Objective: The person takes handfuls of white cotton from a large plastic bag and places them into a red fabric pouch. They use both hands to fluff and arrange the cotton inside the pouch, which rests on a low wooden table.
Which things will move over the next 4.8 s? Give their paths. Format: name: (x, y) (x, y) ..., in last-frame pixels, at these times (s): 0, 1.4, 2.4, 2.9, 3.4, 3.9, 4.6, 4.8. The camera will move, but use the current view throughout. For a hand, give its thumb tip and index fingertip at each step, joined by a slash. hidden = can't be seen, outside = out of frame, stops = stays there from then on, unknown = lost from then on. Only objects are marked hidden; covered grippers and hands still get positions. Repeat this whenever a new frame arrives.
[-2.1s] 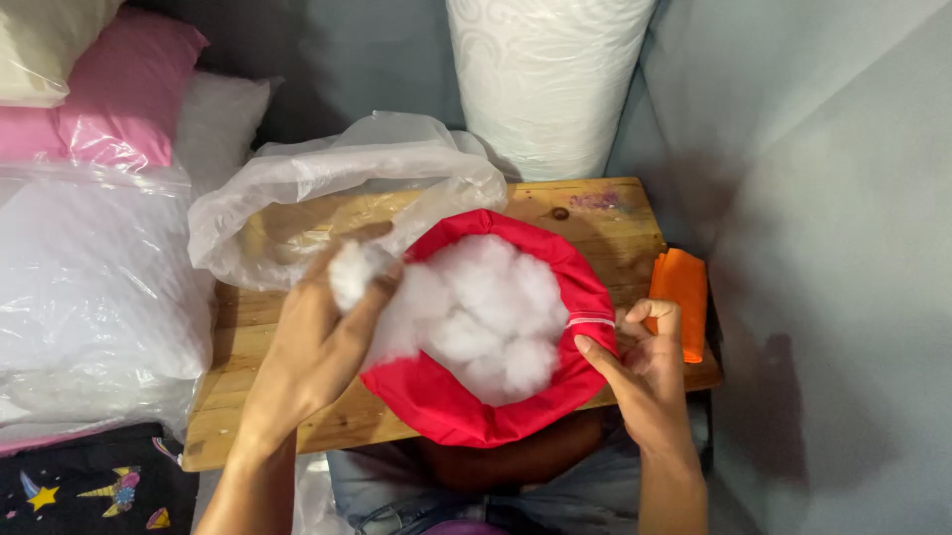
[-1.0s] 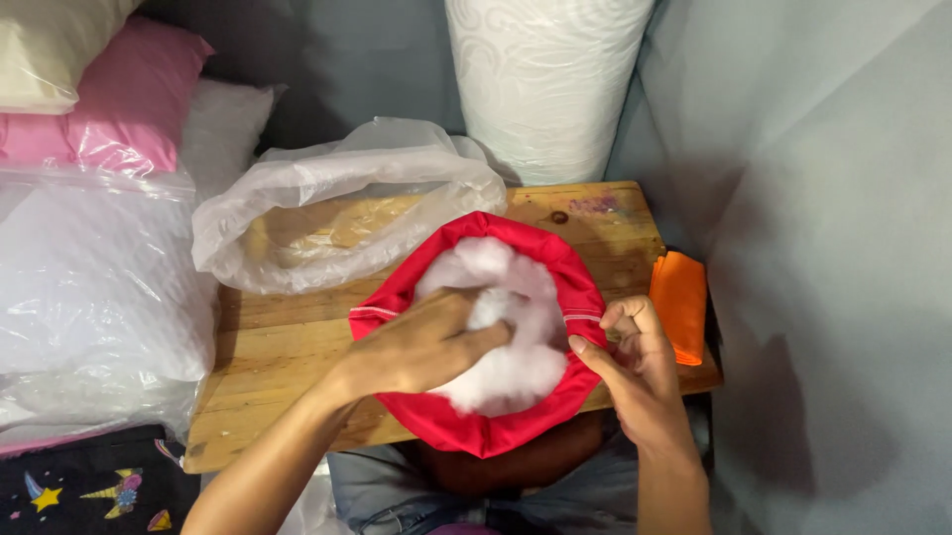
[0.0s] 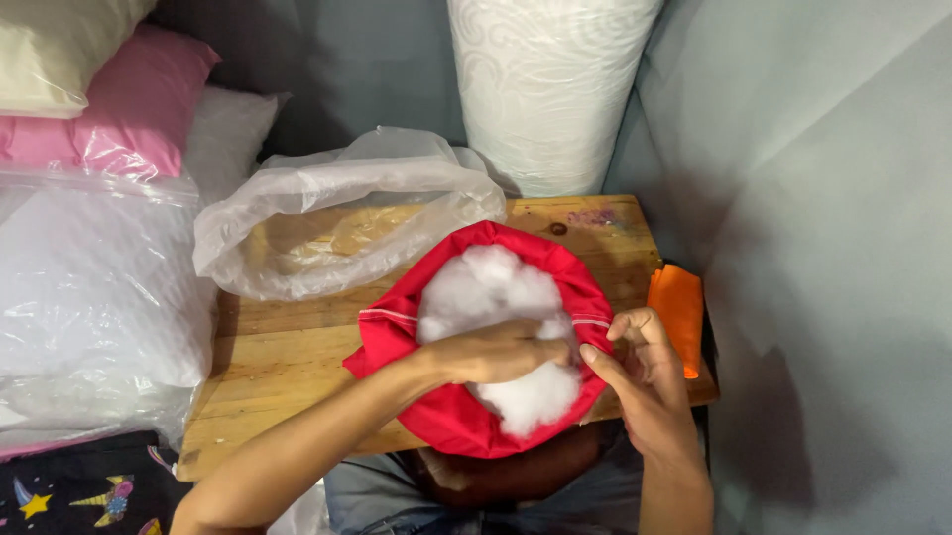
red fabric pouch: (485, 339) (461, 321) (425, 330) (420, 335) (402, 339) stops
handful of white cotton: (550, 339) (263, 313) (278, 333) (273, 327) (269, 338) (271, 337) (237, 325) (237, 327)
left hand: (566, 345)/(562, 368) (307, 317)/(279, 344) (327, 339)/(301, 357) (312, 330)/(292, 350) (315, 343)/(292, 359) (313, 345)/(296, 359) (295, 327)/(267, 356) (304, 324)/(274, 356)
right hand: (587, 349)/(615, 342) (582, 323)/(574, 290) (434, 393)/(393, 337) (399, 380)/(375, 331) (375, 373)/(385, 352) (366, 372)/(366, 373) (446, 356)/(400, 297) (388, 351)/(389, 314)

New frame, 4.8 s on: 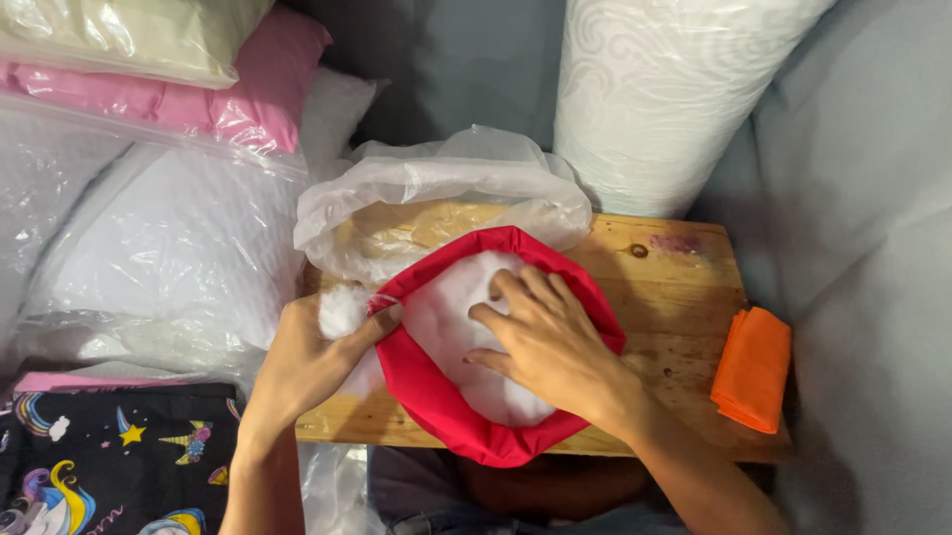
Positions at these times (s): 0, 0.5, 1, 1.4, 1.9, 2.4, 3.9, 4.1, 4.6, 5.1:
handful of white cotton: (344, 312) (343, 311) (341, 314) (342, 314) (330, 309) (324, 308) (351, 350) stops
left hand: (403, 318)/(372, 345) (400, 319)/(366, 349) (406, 320)/(372, 349) (404, 317)/(379, 340) (403, 300)/(374, 324) (378, 295)/(357, 330) (400, 346)/(367, 378) (395, 342)/(369, 372) (394, 339)/(383, 363) (394, 346)/(362, 375)
right hand: (472, 356)/(477, 318) (454, 352)/(451, 333) (443, 344)/(429, 321) (486, 365)/(467, 293) (555, 398)/(532, 365) (591, 412)/(595, 416) (576, 387)/(543, 396) (585, 385)/(538, 376) (576, 341)/(566, 348) (536, 327)/(515, 321)

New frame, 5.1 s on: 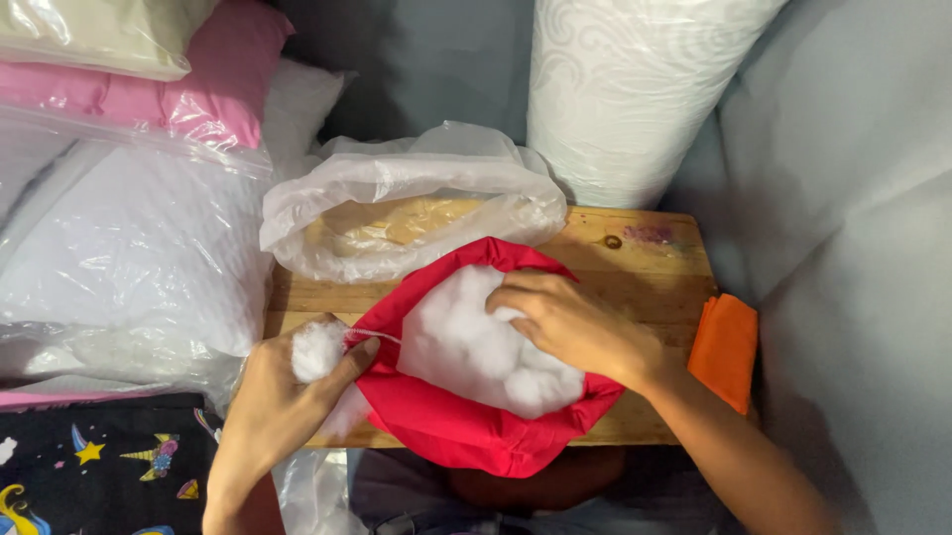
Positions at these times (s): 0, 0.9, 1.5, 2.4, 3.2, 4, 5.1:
red fabric pouch: (482, 357) (474, 353) (481, 353) (495, 378) stops
handful of white cotton: (318, 352) (311, 349) (309, 348) (491, 302) (496, 293) (499, 293) (493, 304)
left hand: (369, 348)/(337, 380) (363, 342)/(333, 379) (370, 342)/(337, 376) (488, 334)/(473, 315) (482, 311)/(483, 298) (497, 312)/(485, 300) (512, 314)/(466, 298)
right hand: (513, 322)/(492, 317) (529, 390)/(501, 384) (595, 313)/(565, 312) (549, 331)/(564, 311) (539, 320)/(551, 303) (519, 323)/(544, 301) (496, 340)/(504, 292)

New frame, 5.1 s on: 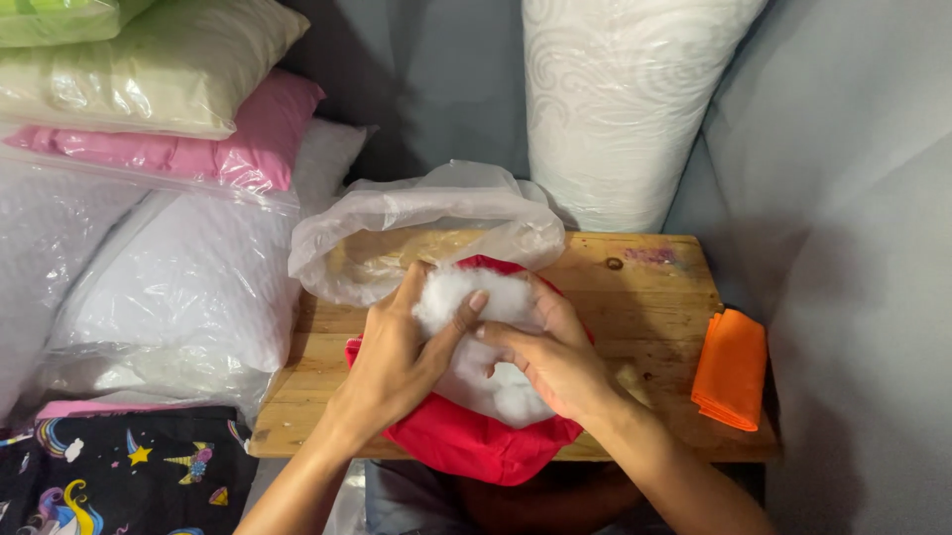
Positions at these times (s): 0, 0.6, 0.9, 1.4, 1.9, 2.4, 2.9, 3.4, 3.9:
handful of white cotton: (469, 300) (369, 281) (367, 285) (367, 280) (374, 281) (465, 305) (476, 306) (463, 314) (390, 326)
left hand: (480, 304)/(447, 296) (348, 264)/(338, 271) (346, 262)/(330, 270) (350, 254)/(336, 266) (356, 267)/(347, 253) (462, 314)/(439, 313) (474, 320)/(470, 301) (410, 353)/(449, 311) (389, 310)/(400, 291)
right hand: (472, 332)/(481, 292) (516, 325)/(502, 301) (488, 306)/(471, 284) (474, 355)/(454, 339) (443, 392)/(450, 389) (493, 365)/(505, 265) (521, 322)/(519, 305) (565, 300)/(563, 283) (493, 341)/(497, 281)

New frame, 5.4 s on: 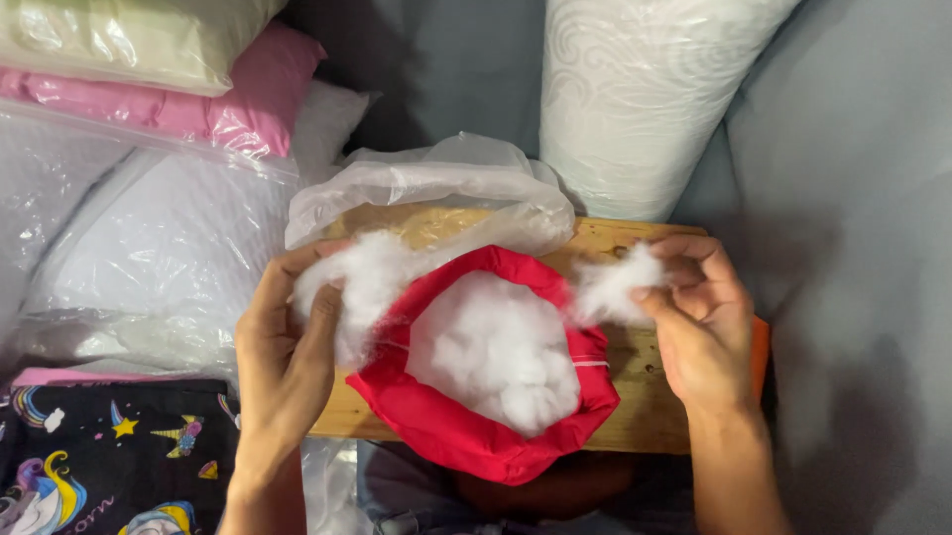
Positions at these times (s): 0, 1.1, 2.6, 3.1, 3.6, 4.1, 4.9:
red fabric pouch: (486, 364) (486, 364) (486, 364) (486, 364) (486, 364) (480, 372) (470, 296)
handful of white cotton: (357, 287) (475, 333) (388, 287) hidden hidden hidden hidden
small tuft of white cotton: hidden hidden (635, 275) (597, 289) (569, 278) (461, 279) hidden
left hand: (331, 286)/(344, 249) (483, 335)/(471, 307) (373, 289)/(380, 273) (478, 319)/(472, 293) (441, 337)/(455, 327) (419, 279)/(416, 276) (428, 232)/(388, 200)
right hand: (632, 293)/(662, 253) (502, 385)/(534, 286) (638, 281)/(663, 261) (590, 302)/(614, 280) (564, 283)/(578, 265) (478, 316)/(458, 296) (490, 255)/(496, 229)

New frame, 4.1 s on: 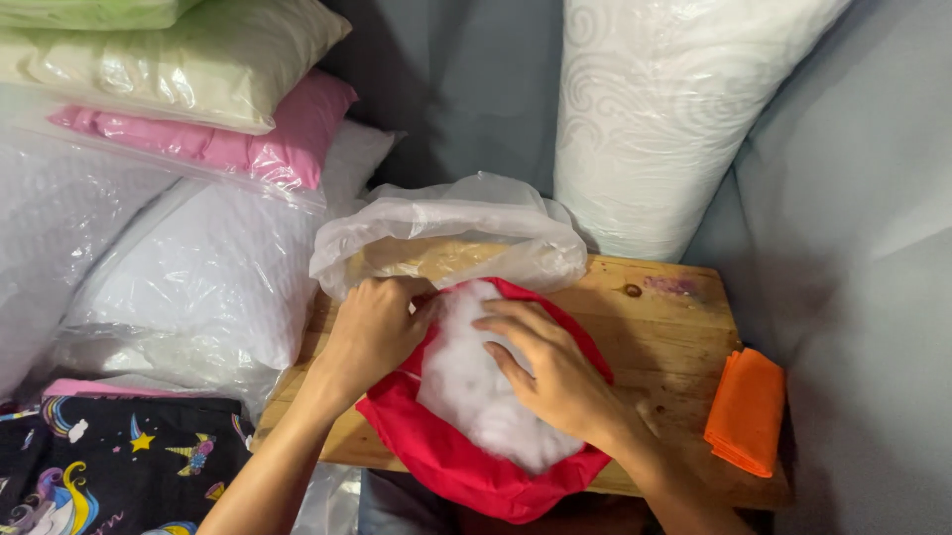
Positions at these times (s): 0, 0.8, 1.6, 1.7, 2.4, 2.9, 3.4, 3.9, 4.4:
red fabric pouch: (488, 401) (481, 326) (493, 345) (487, 351) (504, 375) stops
translucent plastic bag: (448, 239) (448, 239) (448, 239) (448, 239) (448, 239) (448, 228) (453, 208) (461, 206) (436, 193)
left hand: (434, 308)/(431, 305) (444, 263)/(409, 232) (413, 314)/(388, 333) (385, 315)/(373, 331) (358, 324)/(381, 319) (421, 231)/(412, 233) (386, 183)/(375, 191) (417, 157)/(406, 130) (378, 149)/(395, 117)
right hand: (488, 345)/(470, 325) (502, 287)/(509, 263) (497, 297)/(488, 277) (526, 286)/(511, 276) (642, 353)/(622, 351) (522, 243)/(523, 218) (549, 278)/(543, 213) (475, 212)/(460, 207) (436, 203)/(431, 191)

